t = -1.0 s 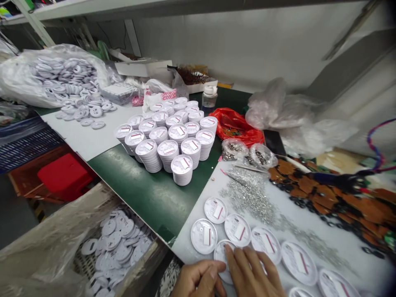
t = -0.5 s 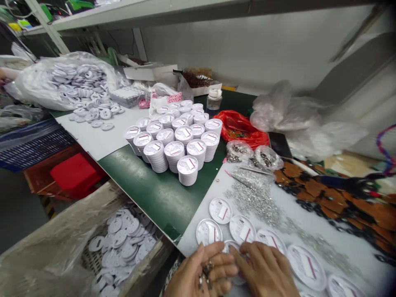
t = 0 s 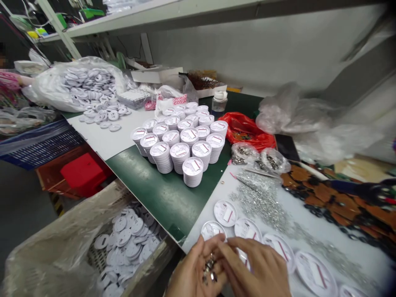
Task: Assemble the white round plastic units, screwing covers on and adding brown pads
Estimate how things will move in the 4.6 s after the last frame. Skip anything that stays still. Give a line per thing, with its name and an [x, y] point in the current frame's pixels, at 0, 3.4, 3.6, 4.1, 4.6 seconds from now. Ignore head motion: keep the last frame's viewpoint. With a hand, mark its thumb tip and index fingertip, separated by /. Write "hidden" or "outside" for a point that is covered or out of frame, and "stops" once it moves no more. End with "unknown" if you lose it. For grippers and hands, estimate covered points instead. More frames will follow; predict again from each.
left hand: [205, 233]/[223, 235] [198, 232]/[213, 238] [196, 228]/[206, 223] stops
right hand: [232, 258]/[220, 245] [223, 236]/[217, 232] [220, 228]/[215, 228] [218, 229]/[212, 226] [219, 233]/[211, 225]

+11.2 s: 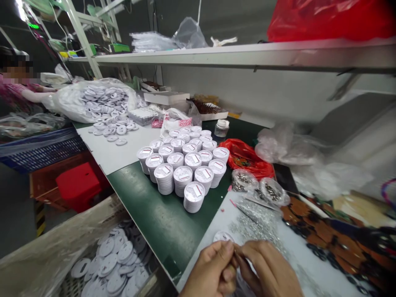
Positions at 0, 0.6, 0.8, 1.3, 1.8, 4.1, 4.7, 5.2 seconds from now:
handful of small metal contacts: hidden hidden hidden hidden [194, 256] hidden hidden outside
left hand: [233, 242]/[233, 253] [229, 246]/[229, 268] [218, 240]/[224, 259] [202, 228]/[209, 235] [201, 232]/[210, 236] unknown
right hand: [241, 263]/[233, 250] [240, 262]/[234, 264] [236, 246]/[235, 253] [228, 232]/[226, 239] [235, 238]/[230, 239] [264, 272]/[256, 268] [257, 264]/[247, 263] [255, 291]/[245, 288]

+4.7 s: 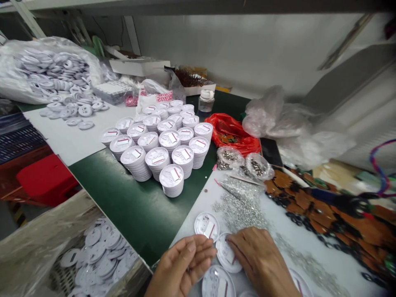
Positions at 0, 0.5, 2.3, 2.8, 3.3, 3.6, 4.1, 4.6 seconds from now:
handful of small metal contacts: hidden [223, 280] [232, 296] [231, 293] [229, 290] [228, 288] [228, 287] [223, 286]
left hand: [196, 239]/[204, 239] [216, 237]/[238, 245] [267, 292]/outside [271, 288]/outside [258, 274]/[257, 280] [237, 259]/[238, 261] [238, 260]/[237, 260] [232, 256]/[233, 259]
right hand: [238, 242]/[228, 241] [234, 269]/[224, 267] unknown

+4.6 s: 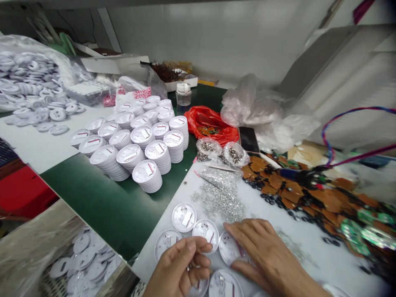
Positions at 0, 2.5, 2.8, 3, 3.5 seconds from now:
handful of small metal contacts: [191, 267] hidden hidden outside [232, 294]

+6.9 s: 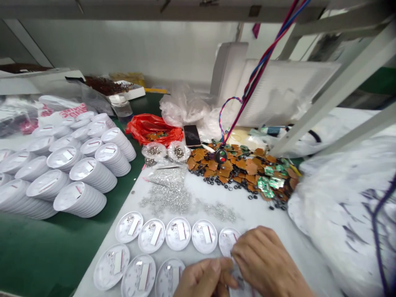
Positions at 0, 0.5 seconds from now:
right hand: [239, 247]/[236, 260] [229, 237]/[228, 246]

